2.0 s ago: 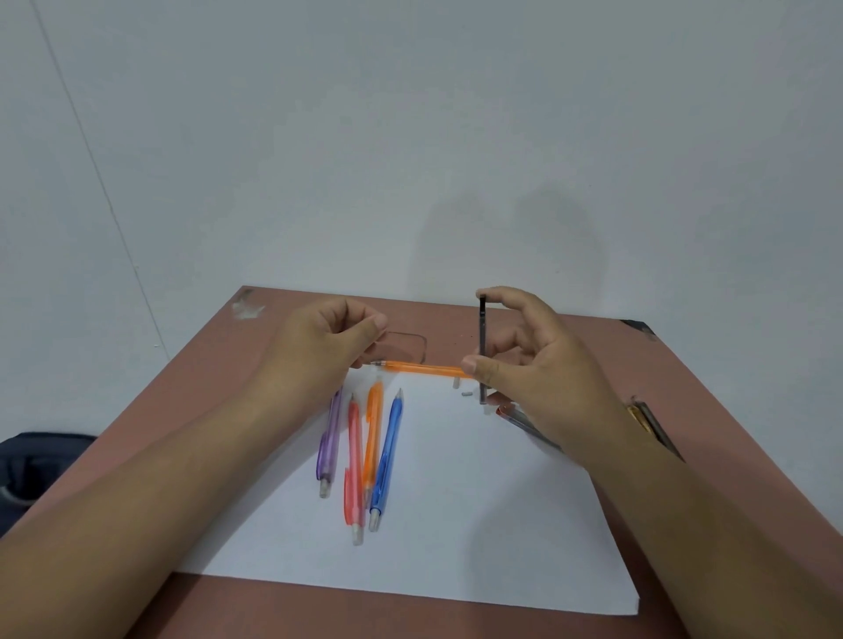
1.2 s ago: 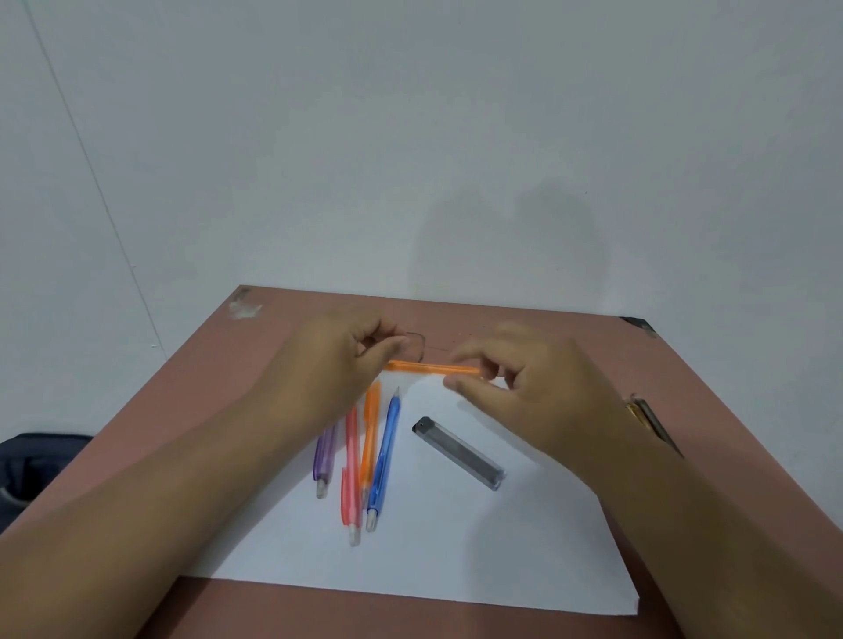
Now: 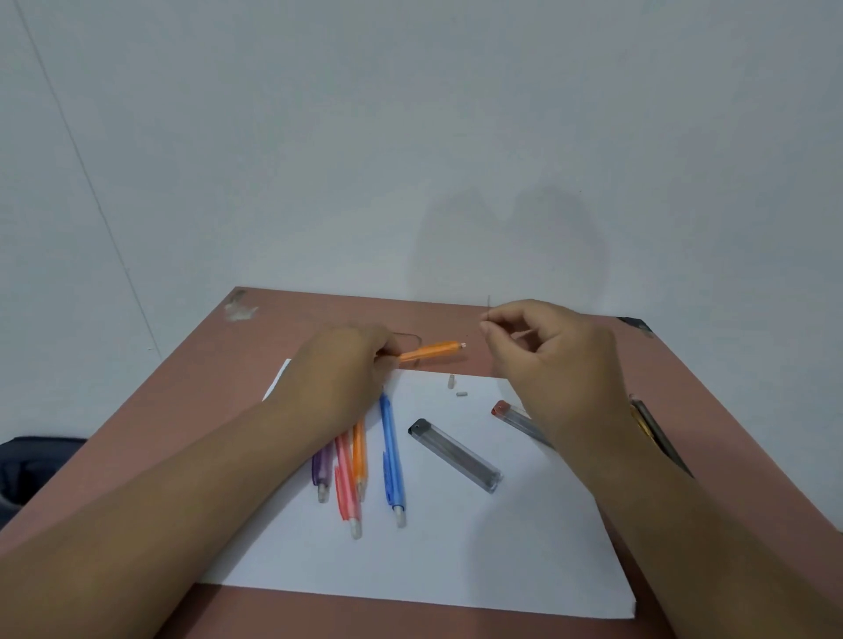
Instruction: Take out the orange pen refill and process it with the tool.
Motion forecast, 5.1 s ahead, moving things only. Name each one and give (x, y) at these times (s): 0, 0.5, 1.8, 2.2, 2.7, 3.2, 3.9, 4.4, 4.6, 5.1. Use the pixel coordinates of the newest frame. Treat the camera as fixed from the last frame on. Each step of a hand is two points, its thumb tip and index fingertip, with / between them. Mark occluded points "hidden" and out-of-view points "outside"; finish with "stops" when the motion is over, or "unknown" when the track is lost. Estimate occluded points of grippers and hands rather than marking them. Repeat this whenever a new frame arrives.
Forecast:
orange mechanical pencil: (419, 353) (415, 333) (423, 340) (425, 335) (409, 313) (409, 325) (414, 326) (411, 326) (413, 332) (414, 333)
thin pencil lead: (489, 308) (501, 294) (482, 306) (474, 292) hidden hidden hidden hidden hidden hidden
small white eraser: (461, 394) (461, 394) (461, 394) (461, 394) (459, 394) (466, 314) (470, 316) (471, 327) (465, 348) (472, 345)
left hand: (386, 349)/(400, 353) (389, 339)/(408, 336) (400, 344)/(418, 344) (404, 345)/(418, 345) (406, 334)/(410, 329) (384, 335)/(403, 324) (387, 337)/(403, 329) (374, 330)/(398, 323) (366, 329)/(389, 322) (377, 327)/(396, 325)
right hand: (493, 326)/(483, 324) (481, 318)/(477, 305) (466, 331)/(461, 313) (465, 333)/(465, 302) (462, 379)/(462, 392) (483, 327)/(479, 323) (482, 325)/(479, 320) (482, 334)/(474, 335) (478, 351)/(468, 357) (477, 346)/(473, 350)

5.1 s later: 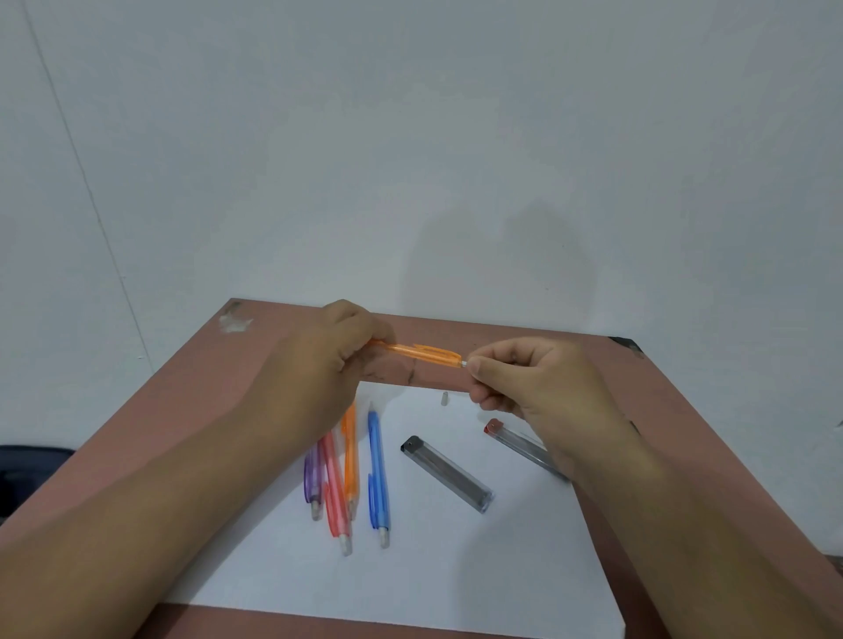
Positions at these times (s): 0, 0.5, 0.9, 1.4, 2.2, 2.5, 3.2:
orange mechanical pencil: (410, 350) (393, 345) (387, 342) (389, 339) (398, 344) (408, 348) (563, 352)
small white eraser: (466, 364) (446, 346) (439, 338) hidden hidden hidden hidden
small clear pencil cap: (444, 398) (444, 398) (445, 387) (457, 330) (452, 342) (499, 329) (630, 294)
left hand: (372, 343)/(391, 342) (358, 346)/(378, 348) (356, 342)/(371, 345) (358, 341)/(376, 339) (360, 347)/(384, 342) (388, 360)/(406, 350) (427, 328)/(514, 411)
right hand: (471, 364)/(467, 368) (450, 383)/(450, 355) (453, 377)/(443, 383) (466, 332)/(466, 328) (461, 343)/(458, 337) (466, 334)/(452, 329) (620, 289)/(599, 333)

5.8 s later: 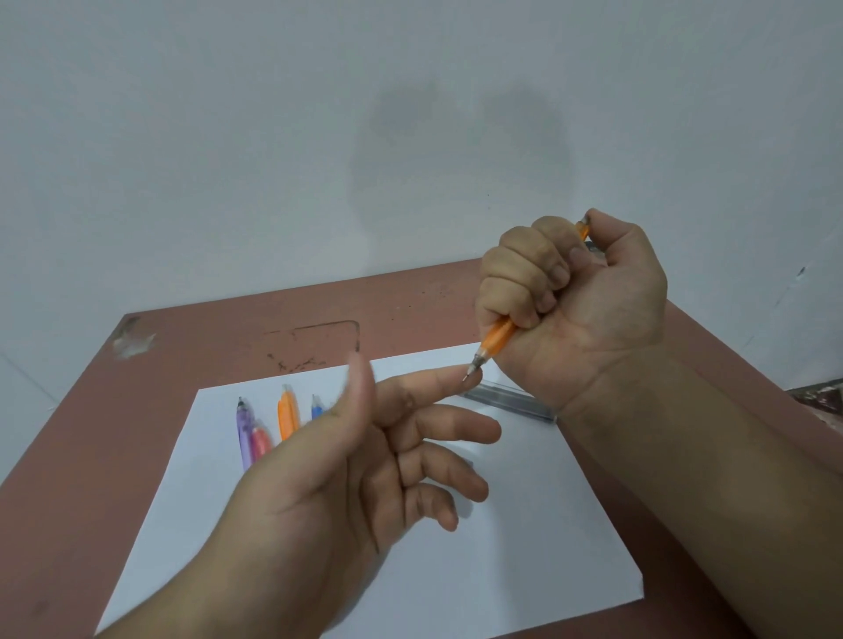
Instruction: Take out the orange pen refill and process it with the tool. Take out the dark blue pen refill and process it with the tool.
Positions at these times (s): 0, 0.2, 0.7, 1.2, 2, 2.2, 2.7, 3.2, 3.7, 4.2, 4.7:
orange mechanical pencil: (529, 300) (522, 304) (507, 312) (441, 292) (691, 402) stops
blue mechanical pencil: (317, 410) (317, 410) (317, 410) (317, 410) (317, 410) (317, 410) (317, 410) (317, 410) (307, 519) (244, 343) (239, 354)
small clear pencil cap: (586, 220) (579, 222) (565, 230) (458, 197) hidden hidden hidden hidden hidden hidden hidden
small clear pencil cap: (353, 562) (353, 562) (353, 562) (353, 562) (353, 562) (353, 562) (353, 562) (353, 562) (325, 563) (235, 290) (297, 322)
left hand: (379, 358)/(479, 380) (451, 430)/(468, 387) (453, 415)/(455, 410) (414, 396)/(427, 405) (612, 422)/(597, 369) (620, 425)/(597, 382) (473, 402)/(462, 362) (261, 432)/(268, 388) (287, 440)/(289, 403) (310, 325)/(321, 318) (287, 348)/(304, 321)
right hand: (574, 219)/(574, 268) (567, 224)/(567, 271) (548, 229)/(547, 284) (433, 257)/(402, 240) (646, 356)/(640, 361) (641, 352)/(637, 354) (572, 338)/(600, 375) (356, 398)/(338, 392) (373, 407)/(341, 421) (337, 353)/(313, 360) (336, 315)/(320, 306)

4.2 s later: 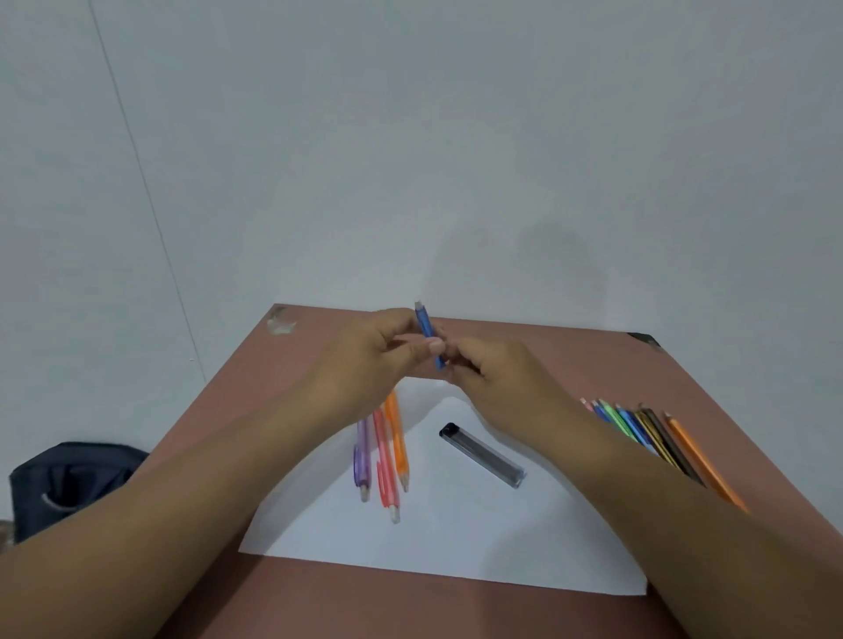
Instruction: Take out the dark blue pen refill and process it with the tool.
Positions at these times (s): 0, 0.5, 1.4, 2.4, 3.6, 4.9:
blue mechanical pencil: (429, 335) (424, 342) (405, 362) (408, 364) (440, 360) (442, 369)
small clear pencil cap: (418, 304) (454, 332) (460, 387) hidden (464, 391) (464, 391)
small white eraser: hidden hidden (441, 366) (457, 366) (467, 406) (467, 406)
left hand: (438, 339)/(445, 337) (411, 352)/(423, 337) (397, 366)/(407, 350) (404, 370)/(413, 355) (401, 362)/(415, 351) (410, 399)/(409, 354)
right hand: (443, 364)/(426, 365) (457, 337)/(452, 328) (466, 390)/(458, 389) (460, 369)/(459, 375) (492, 357)/(484, 364) (463, 449)/(471, 433)

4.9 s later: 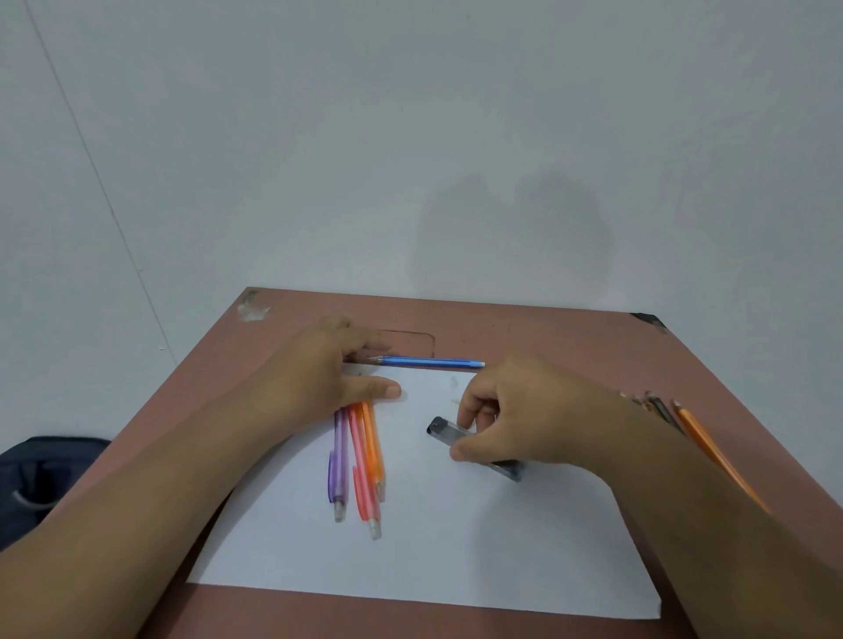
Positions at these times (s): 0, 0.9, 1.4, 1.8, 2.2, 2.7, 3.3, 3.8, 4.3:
lead case with black cap: (474, 448) (452, 391) (453, 375) (472, 338) (468, 331) (468, 327) (469, 332) (473, 333) (477, 335)
left hand: (394, 392)/(393, 342) (415, 359)/(426, 342) (407, 333)/(428, 332) (416, 340)/(432, 327) (405, 339)/(419, 332) (413, 342)/(428, 345) (414, 342)/(433, 353) (417, 348)/(436, 353) (402, 325)/(432, 353)
right hand: (453, 450)/(462, 430) (442, 394)/(449, 377) (451, 391)/(435, 363) (483, 346)/(457, 316) (488, 337)/(457, 310) (479, 326)/(452, 307) (481, 328)/(450, 301) (488, 317)/(455, 304) (503, 320)/(454, 307)

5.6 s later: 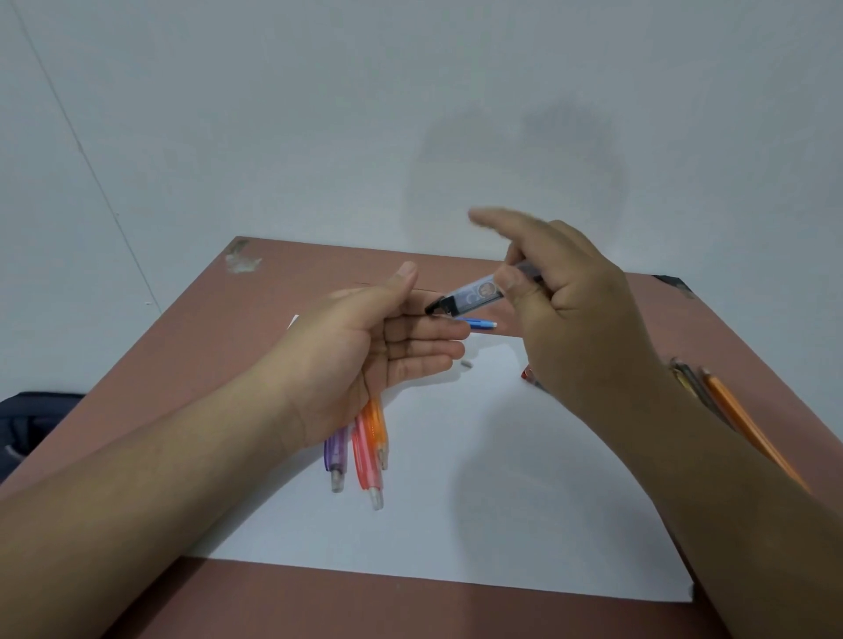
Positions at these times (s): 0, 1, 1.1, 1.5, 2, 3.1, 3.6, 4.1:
lead case with black cap: (487, 289) (495, 280) (496, 279) (511, 270) (520, 265) (522, 264) (516, 268) (506, 272)
thin pencil lead: hidden hidden hidden (447, 291) (442, 281) (421, 267) (429, 265) (428, 264)
left hand: (411, 271)/(448, 309) (437, 308)/(441, 317) (436, 307)/(440, 314) (414, 292)/(426, 304) (402, 279)/(413, 295) (372, 255)/(384, 270) (396, 262)/(401, 276) (397, 265)/(405, 274)
right hand: (513, 269)/(473, 227) (515, 262)/(489, 227) (515, 262)/(490, 229) (533, 251)/(512, 222) (540, 246)/(524, 223) (541, 248)/(527, 227) (535, 255)/(519, 243) (519, 262)/(503, 255)

